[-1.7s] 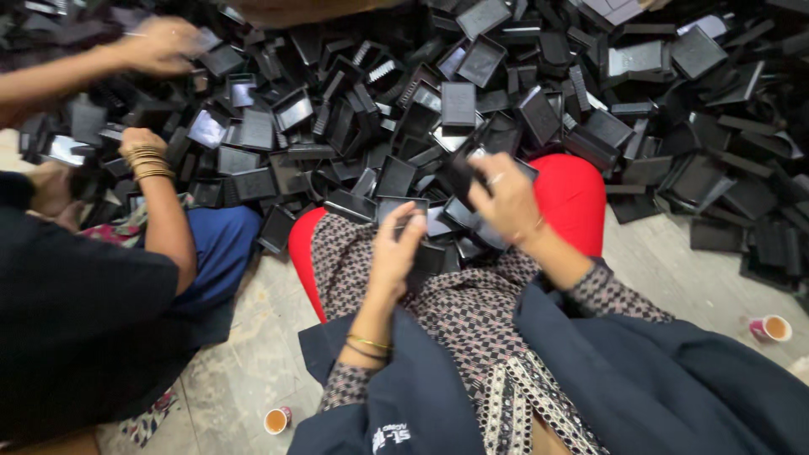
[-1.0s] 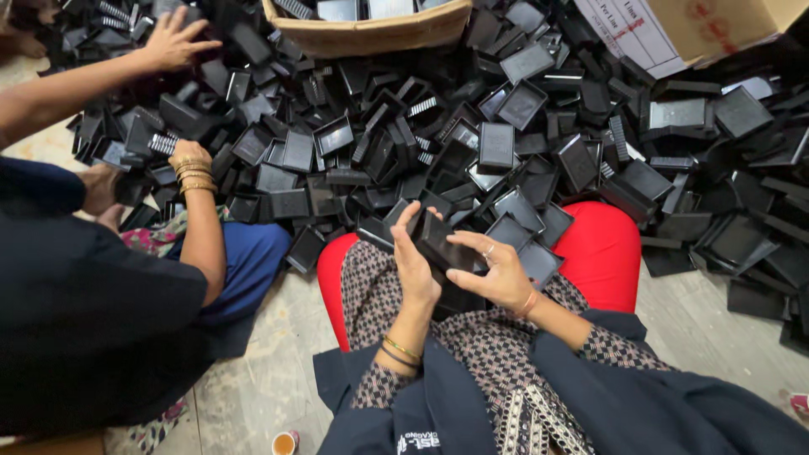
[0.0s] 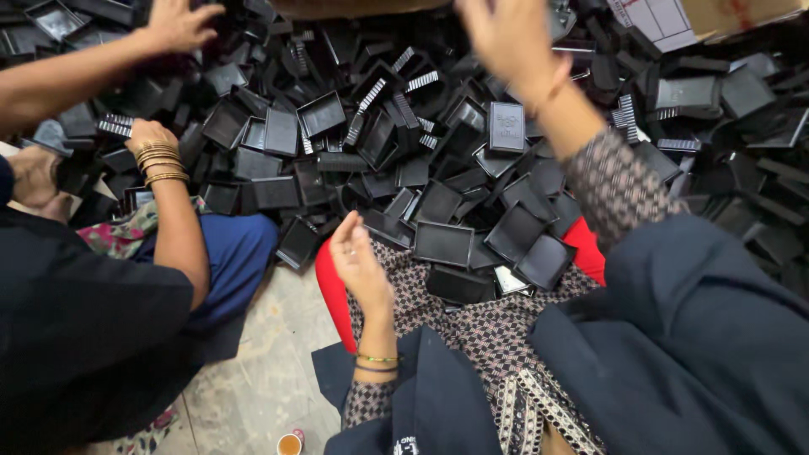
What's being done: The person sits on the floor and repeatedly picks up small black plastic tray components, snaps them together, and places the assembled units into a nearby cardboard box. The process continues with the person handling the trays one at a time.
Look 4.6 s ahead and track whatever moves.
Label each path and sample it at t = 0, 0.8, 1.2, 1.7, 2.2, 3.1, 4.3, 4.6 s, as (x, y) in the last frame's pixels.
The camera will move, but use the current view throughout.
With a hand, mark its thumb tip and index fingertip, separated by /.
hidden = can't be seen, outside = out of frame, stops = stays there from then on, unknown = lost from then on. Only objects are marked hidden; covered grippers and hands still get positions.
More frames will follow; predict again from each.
black plastic tray: hidden (406, 284) (429, 237) (426, 241) (439, 249) hidden hidden hidden
left hand: (360, 229)/(352, 216) (392, 254)/(394, 237) (445, 234)/(418, 208) (371, 219)/(411, 191) (452, 238)/(426, 197) (380, 232)/(407, 229) (382, 210)/(416, 188) (452, 219)/(425, 188)

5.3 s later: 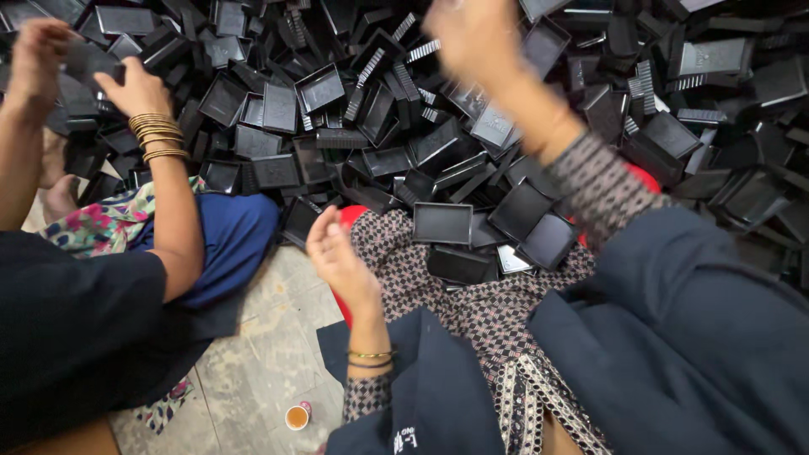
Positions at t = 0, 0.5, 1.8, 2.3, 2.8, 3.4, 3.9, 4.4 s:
black plastic tray: hidden (411, 230) (424, 206) (434, 218) hidden hidden hidden hidden
black plastic tray lid: hidden hidden (449, 193) (442, 212) hidden hidden hidden hidden
black plastic tray: hidden hidden hidden hidden hidden (416, 211) (399, 234) (407, 210)
black plastic tray lid: hidden hidden hidden hidden hidden hidden (458, 172) (444, 181)
left hand: (336, 224)/(330, 212) (378, 219)/(418, 213) (387, 178)/(416, 157) (442, 200)/(419, 162) (373, 199)/(367, 184) (400, 199)/(388, 163) (369, 199)/(381, 192) (352, 189)/(389, 165)

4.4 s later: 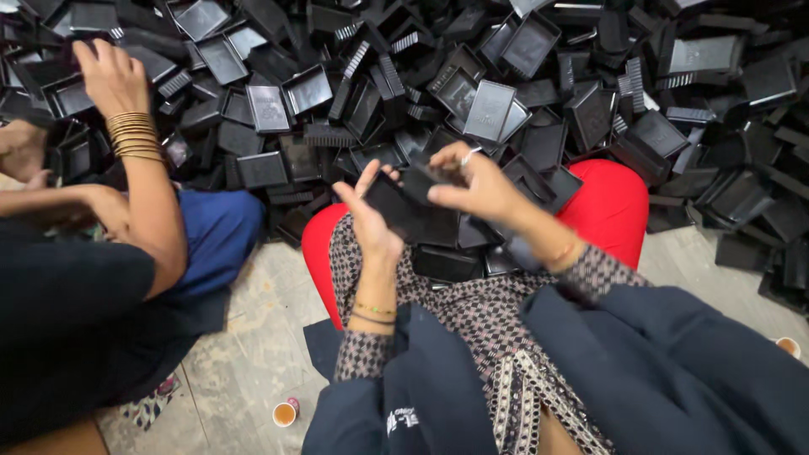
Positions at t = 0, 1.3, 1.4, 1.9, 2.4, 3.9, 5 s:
black plastic tray: hidden hidden hidden (412, 201) (417, 244) hidden hidden
left hand: (339, 185)/(378, 161) (358, 191)/(356, 179) (353, 194)/(352, 186) (380, 187)/(370, 147) (402, 200)/(410, 191) (328, 191)/(314, 176) (356, 189)/(359, 178)
right hand: (432, 196)/(436, 165) (423, 33)/(435, 34) (427, 111)/(427, 109) (443, 206)/(440, 193) (447, 189)/(440, 172) (413, 62)/(416, 53) (392, 149)/(383, 147)

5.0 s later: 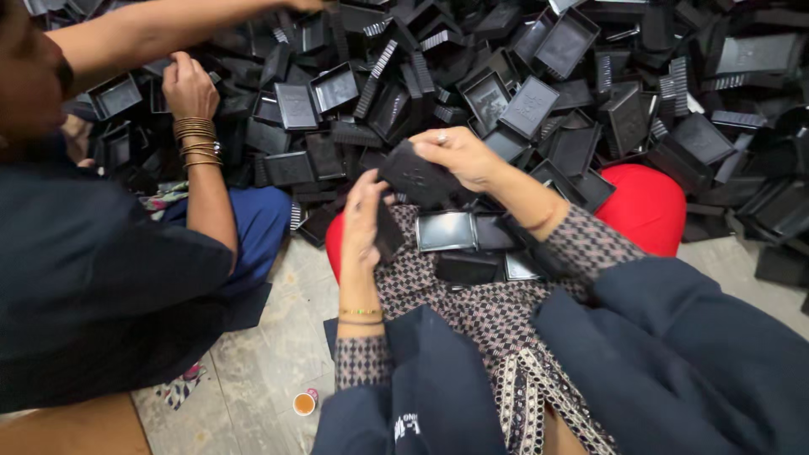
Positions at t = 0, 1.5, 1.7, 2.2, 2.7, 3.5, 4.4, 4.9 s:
black plastic tray: hidden hidden hidden (492, 149) (387, 193) (450, 195) (434, 174) hidden
black plastic tray lid: hidden hidden hidden hidden (462, 178) (476, 207) (446, 174) hidden
left hand: (378, 189)/(381, 179) (351, 184)/(367, 168) (358, 184)/(372, 173) (418, 181)/(416, 174) (384, 173)/(363, 158) (464, 178)/(457, 157) (440, 170)/(430, 137) (414, 174)/(395, 145)
right hand: (415, 151)/(406, 148) (460, 7)/outside (470, 125)/(491, 97) (483, 101)/(488, 100) (466, 190)/(466, 161) (467, 218)/(468, 170) (463, 219)/(465, 177) unknown

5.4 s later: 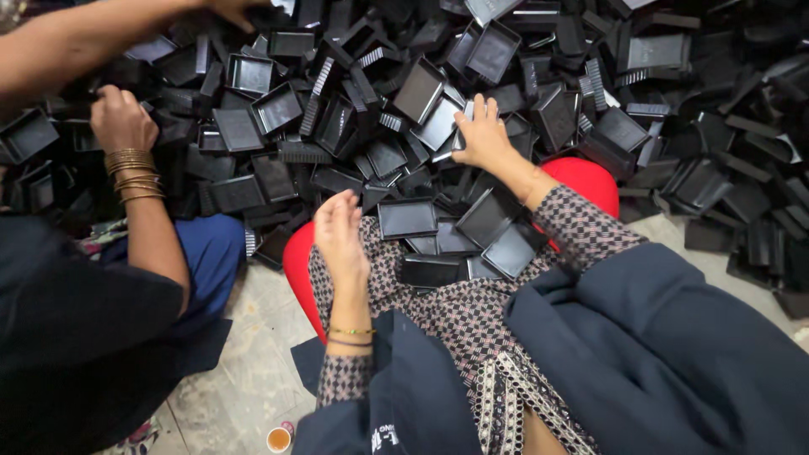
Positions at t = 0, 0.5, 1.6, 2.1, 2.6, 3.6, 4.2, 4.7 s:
black plastic tray: hidden (407, 263) (391, 209) (401, 214) hidden hidden hidden hidden
black plastic tray lid: hidden (417, 236) (411, 206) (407, 207) hidden hidden hidden hidden
black plastic tray: (432, 270) (432, 270) (432, 270) (432, 270) (432, 270) (423, 278) (393, 241) (413, 265)
left hand: (338, 204)/(340, 197) (392, 214)/(404, 186) (340, 185)/(373, 162) (410, 203)/(388, 172) (417, 441)/(454, 409) (501, 417)/(513, 390) (360, 207)/(369, 190) (378, 218)/(408, 214)
right hand: (451, 158)/(452, 110) (414, 218)/(401, 196) (416, 228)/(412, 190) (429, 223)/(418, 201) unknown

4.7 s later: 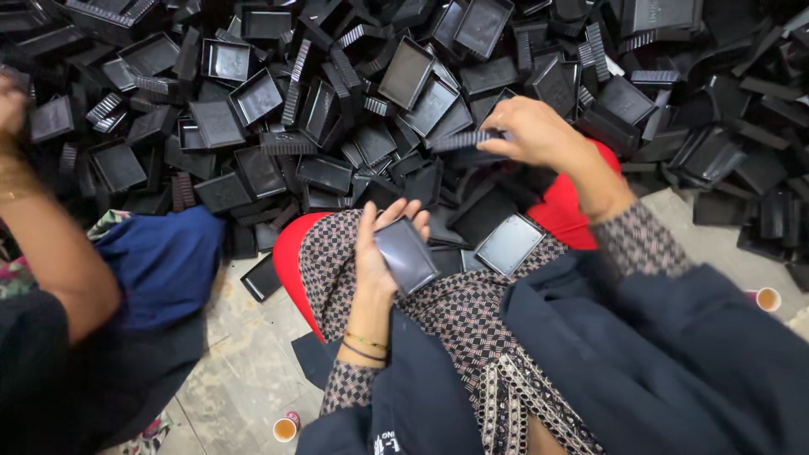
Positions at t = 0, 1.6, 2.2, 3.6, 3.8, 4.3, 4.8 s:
black plastic tray: hidden hidden (390, 220) (378, 175) (383, 193) hidden hidden
left hand: (369, 206)/(400, 201) (283, 187)/(298, 161) (380, 199)/(379, 162) (392, 168)/(365, 135) (385, 172)/(357, 133) (314, 189)/(312, 179) (382, 186)/(363, 156)
right hand: (477, 157)/(479, 138) (374, 18)/(374, 1) (389, 181)/(374, 159) (413, 219)/(405, 173) (409, 193)/(393, 167) (376, 100)/(381, 84) (402, 189)/(401, 173)

